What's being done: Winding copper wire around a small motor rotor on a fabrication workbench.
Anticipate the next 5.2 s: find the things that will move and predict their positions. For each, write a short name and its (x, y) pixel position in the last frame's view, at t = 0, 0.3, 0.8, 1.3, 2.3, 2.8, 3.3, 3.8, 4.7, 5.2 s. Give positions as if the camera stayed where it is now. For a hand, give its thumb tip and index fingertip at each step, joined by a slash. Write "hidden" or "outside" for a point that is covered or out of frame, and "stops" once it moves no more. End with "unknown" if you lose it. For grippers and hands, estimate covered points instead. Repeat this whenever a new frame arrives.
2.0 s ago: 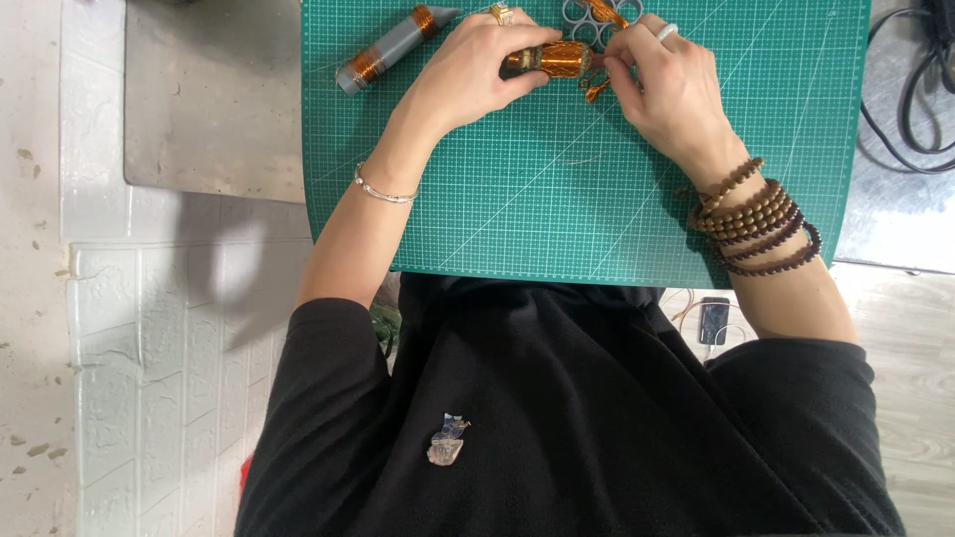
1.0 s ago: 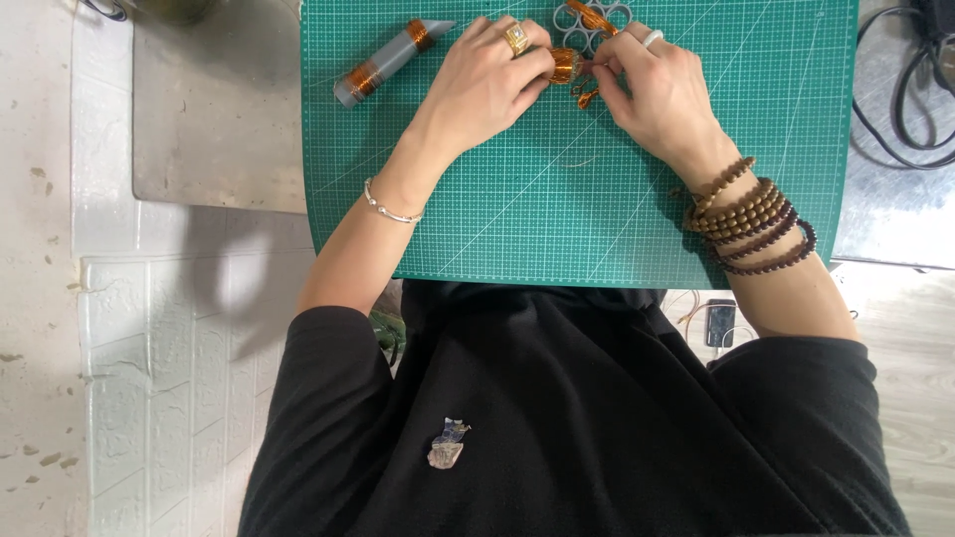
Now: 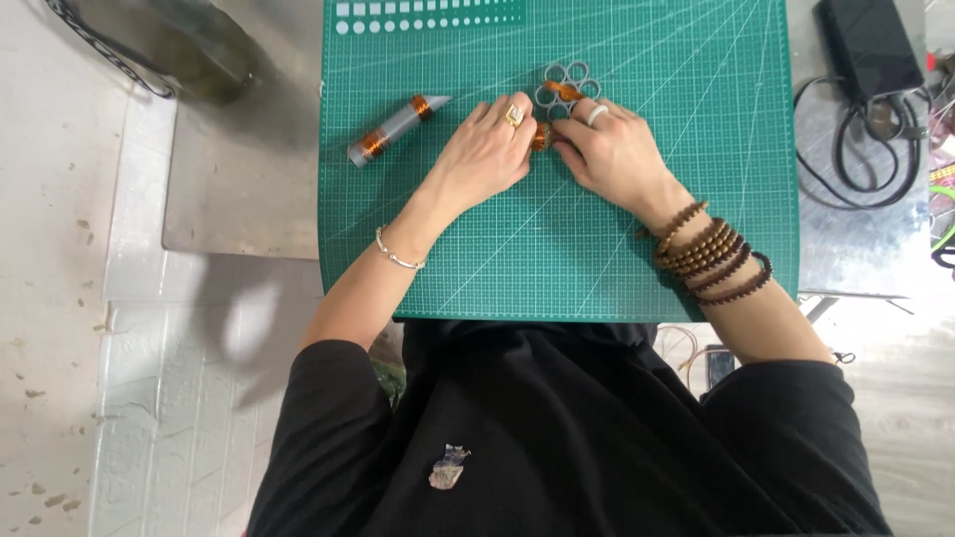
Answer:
thin copper wire strand: hidden hidden hidden hidden (575, 180) (560, 202) (554, 201) (575, 175) (569, 173) (565, 172)

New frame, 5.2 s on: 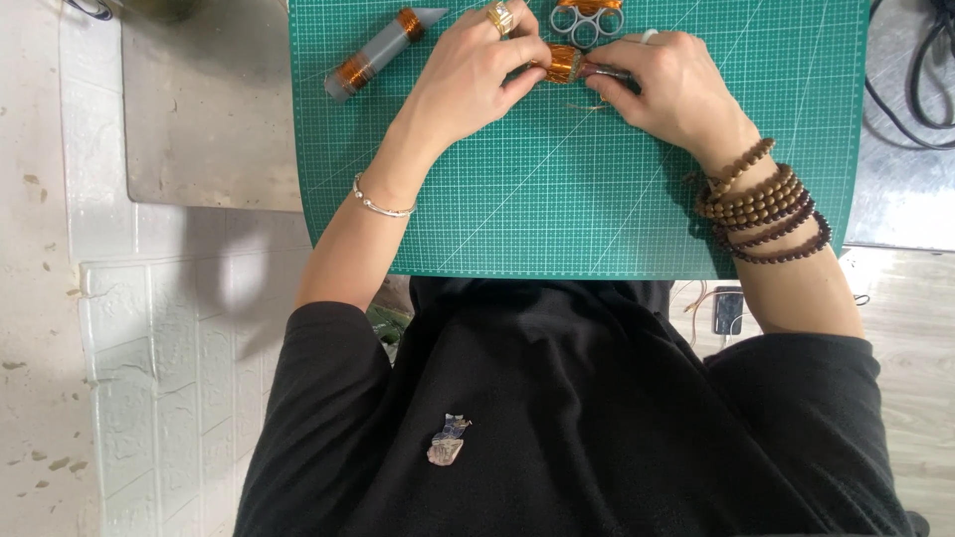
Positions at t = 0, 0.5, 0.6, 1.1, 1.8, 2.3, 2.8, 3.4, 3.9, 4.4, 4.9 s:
thin copper wire strand: (586, 107) (583, 101) (581, 102) hidden hidden hidden hidden hidden hidden hidden (575, 156)
left hand: (543, 66)/(539, 62) (544, 60)/(530, 59) (540, 63)/(529, 57) (540, 89)/(546, 46) (544, 92)/(554, 41) (546, 95)/(556, 42) (560, 86)/(548, 65) (563, 88)/(542, 72) (565, 92)/(539, 82) (544, 89)/(554, 35) (542, 89)/(551, 41)
right hand: (589, 79)/(589, 65) (586, 84)/(594, 69) (586, 84)/(596, 71) (595, 64)/(625, 17) (567, 84)/(570, 79) (567, 83)/(573, 79) (571, 88)/(577, 81) (562, 90)/(573, 79) (567, 91)/(573, 81) (596, 55)/(597, 43) (602, 51)/(606, 51)

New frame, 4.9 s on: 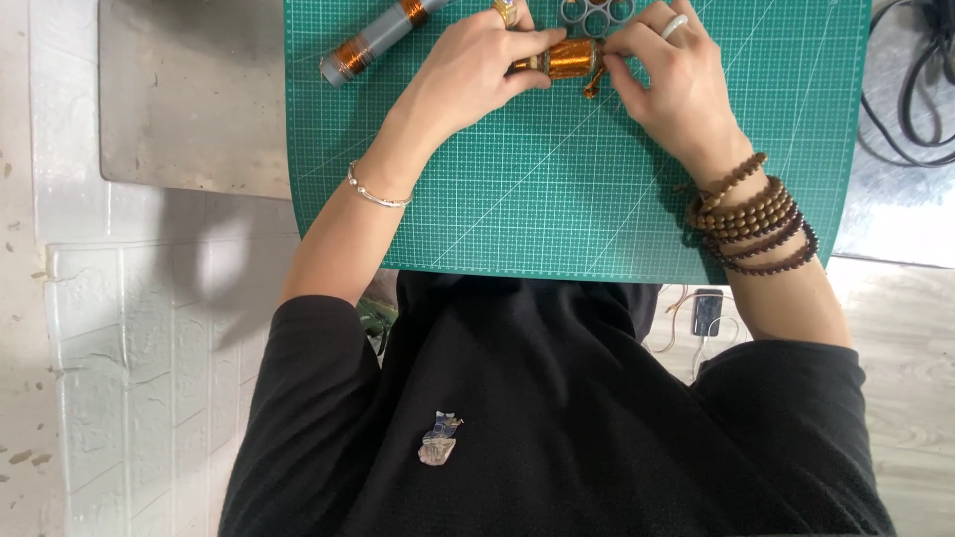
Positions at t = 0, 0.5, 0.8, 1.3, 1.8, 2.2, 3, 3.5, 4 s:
thin copper wire strand: (576, 152) (574, 153) (576, 160) (574, 162) (571, 163) (569, 164) (579, 164) (530, 152) hidden
right hand: (610, 47)/(614, 46) (612, 49)/(613, 58) (613, 50)/(613, 59) (614, 50)/(615, 58) (615, 50)/(616, 58) (613, 55)/(613, 58) (616, 60)/(619, 66) (572, 62)/(574, 65) (568, 65)/(576, 69)

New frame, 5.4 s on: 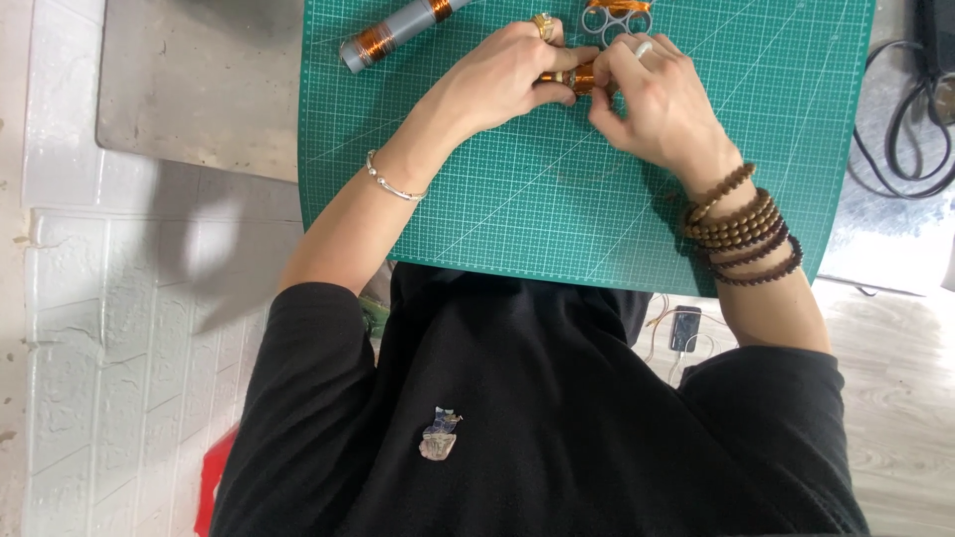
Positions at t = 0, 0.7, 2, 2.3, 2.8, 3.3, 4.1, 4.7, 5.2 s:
copper-wound motor rotor: (586, 78) (594, 87) (589, 94) (591, 95) (593, 100) (591, 99) (605, 90) (605, 90) (595, 90)
thin copper wire strand: hidden hidden hidden hidden hidden hidden (615, 59) (598, 39) (596, 32)
left hand: (572, 101)/(598, 61) (576, 112)/(586, 73) (576, 113)/(573, 85) (578, 112)/(572, 85) (575, 121)/(558, 105) (575, 117)/(579, 86) (590, 75)/(591, 78) (566, 5)/(573, 9) outside
right hand: (598, 87)/(604, 80) (603, 89)/(613, 99) (610, 82)/(601, 103) (617, 82)/(605, 113) (612, 93)/(593, 111) (634, 95)/(610, 116) (660, 74)/(629, 35) (630, 67)/(614, 75) (623, 77)/(614, 90)

